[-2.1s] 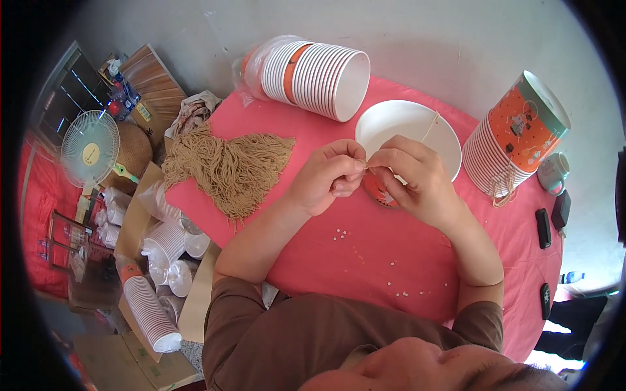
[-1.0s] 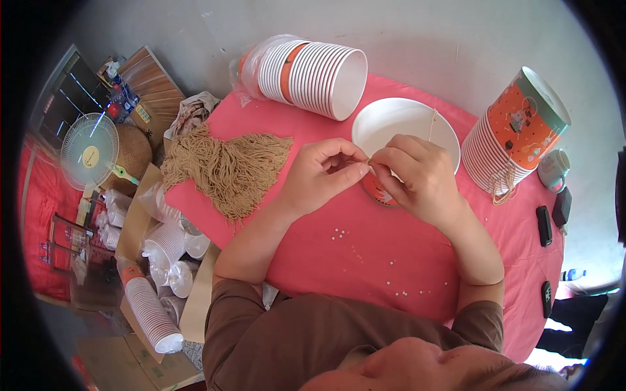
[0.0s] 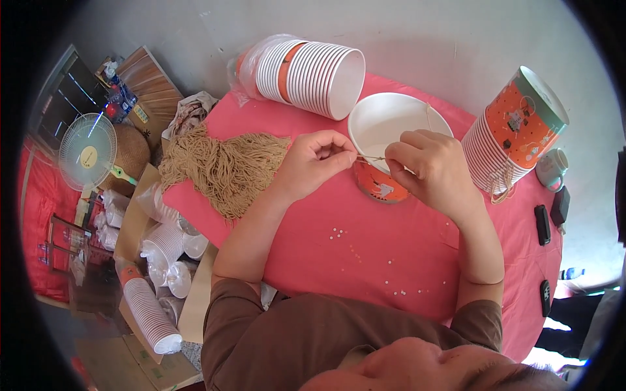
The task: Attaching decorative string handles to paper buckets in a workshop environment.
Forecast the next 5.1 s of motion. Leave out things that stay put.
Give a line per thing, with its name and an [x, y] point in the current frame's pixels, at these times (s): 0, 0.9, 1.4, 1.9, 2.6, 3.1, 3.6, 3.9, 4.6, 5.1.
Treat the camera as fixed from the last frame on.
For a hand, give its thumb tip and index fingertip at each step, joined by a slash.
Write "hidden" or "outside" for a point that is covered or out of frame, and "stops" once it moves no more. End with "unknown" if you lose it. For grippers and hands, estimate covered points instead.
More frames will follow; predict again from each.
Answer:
orange printed paper bucket: [395, 139] [394, 141] [393, 149] [390, 149] [393, 151] [393, 152] [392, 153] [392, 152] [362, 154] [395, 105]
tan twine string: [373, 158] [370, 162] [386, 150] [384, 152] [392, 143] [395, 141] [393, 148] [392, 148] [350, 124] [468, 123]
left hand: [353, 155]/[354, 153] [359, 167]/[357, 158] [355, 166]/[357, 158] [357, 166]/[358, 157] [347, 158]/[351, 149] [356, 165]/[363, 159] [356, 168]/[360, 166] [356, 170]/[358, 166] [311, 108]/[316, 115] [308, 112]/[313, 106]
right hand: [397, 162]/[402, 158] [389, 177]/[386, 161] [408, 156]/[415, 147] [411, 154]/[411, 148] [432, 132]/[431, 126] [426, 136]/[433, 132] [425, 139]/[430, 135] [424, 141]/[429, 135] [379, 215]/[373, 159] [454, 88]/[455, 50]

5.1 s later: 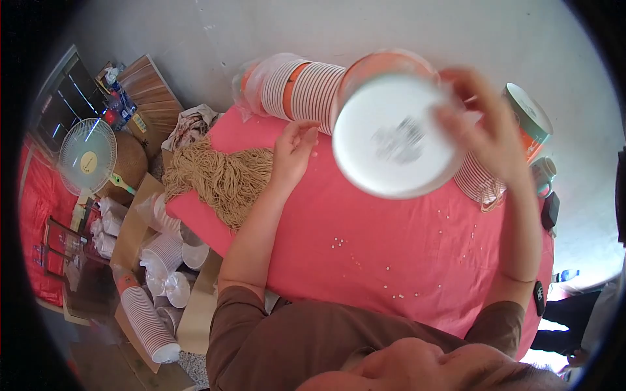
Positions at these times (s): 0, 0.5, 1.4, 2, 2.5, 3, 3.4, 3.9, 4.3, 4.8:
orange printed paper bucket: [393, 125] [531, 101] [508, 128] stops
tan twine string: [459, 139] [515, 142] hidden hidden hidden hidden hidden hidden hidden hidden
orange printed paper bucket: [349, 103] [349, 103] [349, 103] [347, 99] [354, 107] [387, 139] [381, 159] [377, 161] [381, 172] [380, 170]
left hand: [312, 129]/[317, 123] [322, 139]/[324, 134] [324, 143]/[316, 122] [327, 148]/[313, 120] [327, 150]/[317, 122] [330, 141]/[320, 116] [336, 141]/[339, 122] [332, 140]/[337, 121] [327, 135]/[332, 125] [262, 178]/[263, 171]
right hand: [445, 110]/[447, 75] [568, 76]/[566, 99] [553, 101]/[556, 89] [327, 135]/[330, 129] [342, 140]/[352, 140] [383, 158]/[395, 157] [380, 205]/[376, 191] [400, 204]/[391, 194] [384, 217]/[379, 210] [376, 214]/[375, 205]

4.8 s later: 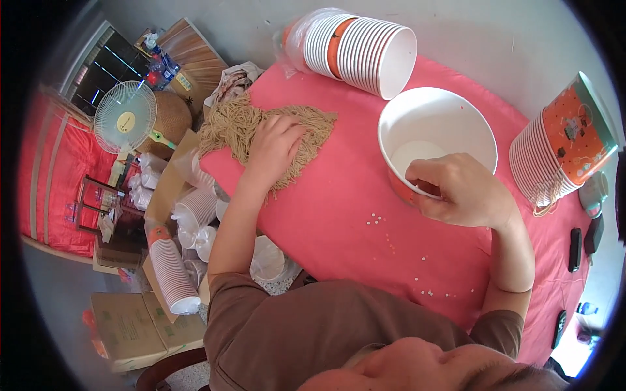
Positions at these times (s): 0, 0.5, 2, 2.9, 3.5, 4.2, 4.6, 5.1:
orange printed paper bucket: [435, 145] [433, 142] [449, 129] stops
tan twine string: hidden [333, 150] [403, 158] [450, 138] [475, 183] [437, 192] [436, 190] [398, 153]
left hand: [301, 139]/[302, 131] [331, 152]/[328, 148] [407, 159]/[402, 154] [403, 161]/[398, 154] [402, 163]/[404, 161] [376, 132]/[383, 131] [373, 133]/[374, 139] [382, 135]/[389, 135]
right hand: [424, 196]/[424, 186] [424, 195]/[424, 184] [442, 154]/[440, 151] [506, 119]/[500, 114] unknown

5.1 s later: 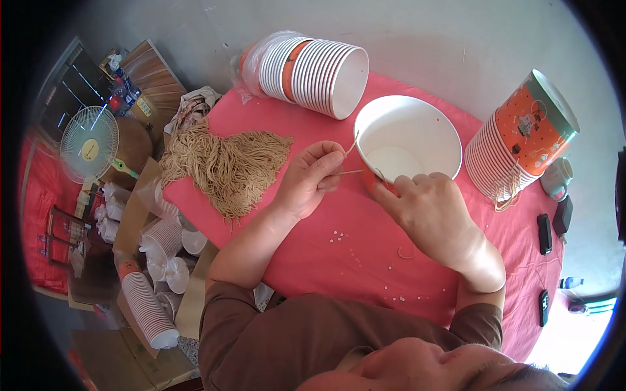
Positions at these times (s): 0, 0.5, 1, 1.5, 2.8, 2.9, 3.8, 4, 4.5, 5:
tan twine string: [352, 171] [378, 181] [388, 169] [390, 171] [405, 172] [405, 171] [396, 182] [402, 168] [390, 177] [387, 181]
left hand: [336, 155]/[342, 155] [341, 159]/[350, 159] [349, 144]/[356, 143] [369, 145]/[374, 140] [383, 168]/[384, 163] [380, 162]/[382, 160] [366, 139]/[375, 144] [366, 149]/[373, 148] [372, 159]/[376, 156] [372, 159]/[378, 157]
right hand: [404, 206]/[388, 191] [395, 176]/[391, 170] [400, 163]/[393, 160] [396, 157]/[391, 151] [403, 148]/[400, 144] [404, 145]/[400, 141] [395, 156]/[397, 151] [406, 148]/[407, 143] [393, 160]/[395, 154] [393, 163]/[395, 157]

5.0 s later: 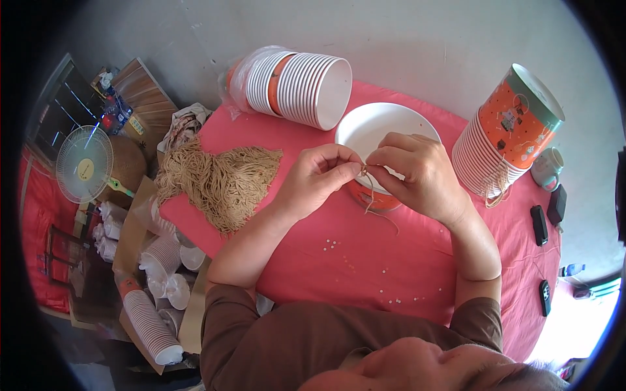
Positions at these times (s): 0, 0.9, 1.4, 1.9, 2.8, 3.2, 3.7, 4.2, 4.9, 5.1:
tan twine string: [372, 188] [367, 190] [366, 192] [374, 202] [376, 199] [380, 205] [369, 165] [362, 167] [366, 163] [373, 157]
left hand: [357, 168]/[362, 165] [360, 174]/[359, 169] [360, 175]/[361, 171] [351, 164]/[354, 163] [353, 165]/[357, 159] [356, 167]/[358, 158] [355, 163]/[356, 160] [352, 162]/[349, 156] [352, 170]/[350, 165] [349, 171]/[347, 165]
right hand: [377, 170]/[378, 164] [372, 172]/[367, 174] [371, 176]/[373, 175] [362, 175]/[370, 165] [374, 165]/[374, 160] [376, 170]/[380, 166] [384, 170]/[387, 164] [380, 171]/[382, 163] [382, 167]/[385, 160] [394, 159]/[402, 155]

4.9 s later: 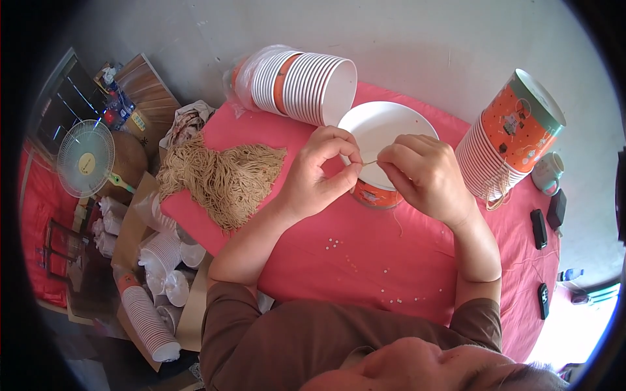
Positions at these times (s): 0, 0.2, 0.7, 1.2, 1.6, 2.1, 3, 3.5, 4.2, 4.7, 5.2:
orange printed paper bucket: [384, 145] [383, 151] [387, 153] [385, 152] [386, 152] [381, 145] [380, 125] [388, 119] [379, 122] stops
tan twine string: [371, 163] [378, 157] [402, 140] [400, 139] [401, 147] [388, 136] [400, 109] [401, 118] [374, 129] [361, 123] [359, 114]
left hand: [357, 170]/[355, 165] [354, 171]/[352, 165] [351, 174]/[349, 167] [347, 169]/[350, 161] [354, 174]/[351, 167] [325, 135]/[325, 127] [323, 128]/[324, 118] [396, 180]/[407, 170] [376, 166]/[381, 177] [372, 169]/[374, 176] [375, 166]/[379, 153]
right hand: [386, 167]/[390, 161] [399, 159]/[407, 155] [438, 124]/[443, 124] [435, 124]/[440, 123] [437, 133]/[442, 131] [436, 138]/[435, 126] [434, 130]/[431, 120] [426, 124]/[422, 113] [419, 111]/[413, 99] [380, 177]/[370, 159] [401, 166]/[400, 160]

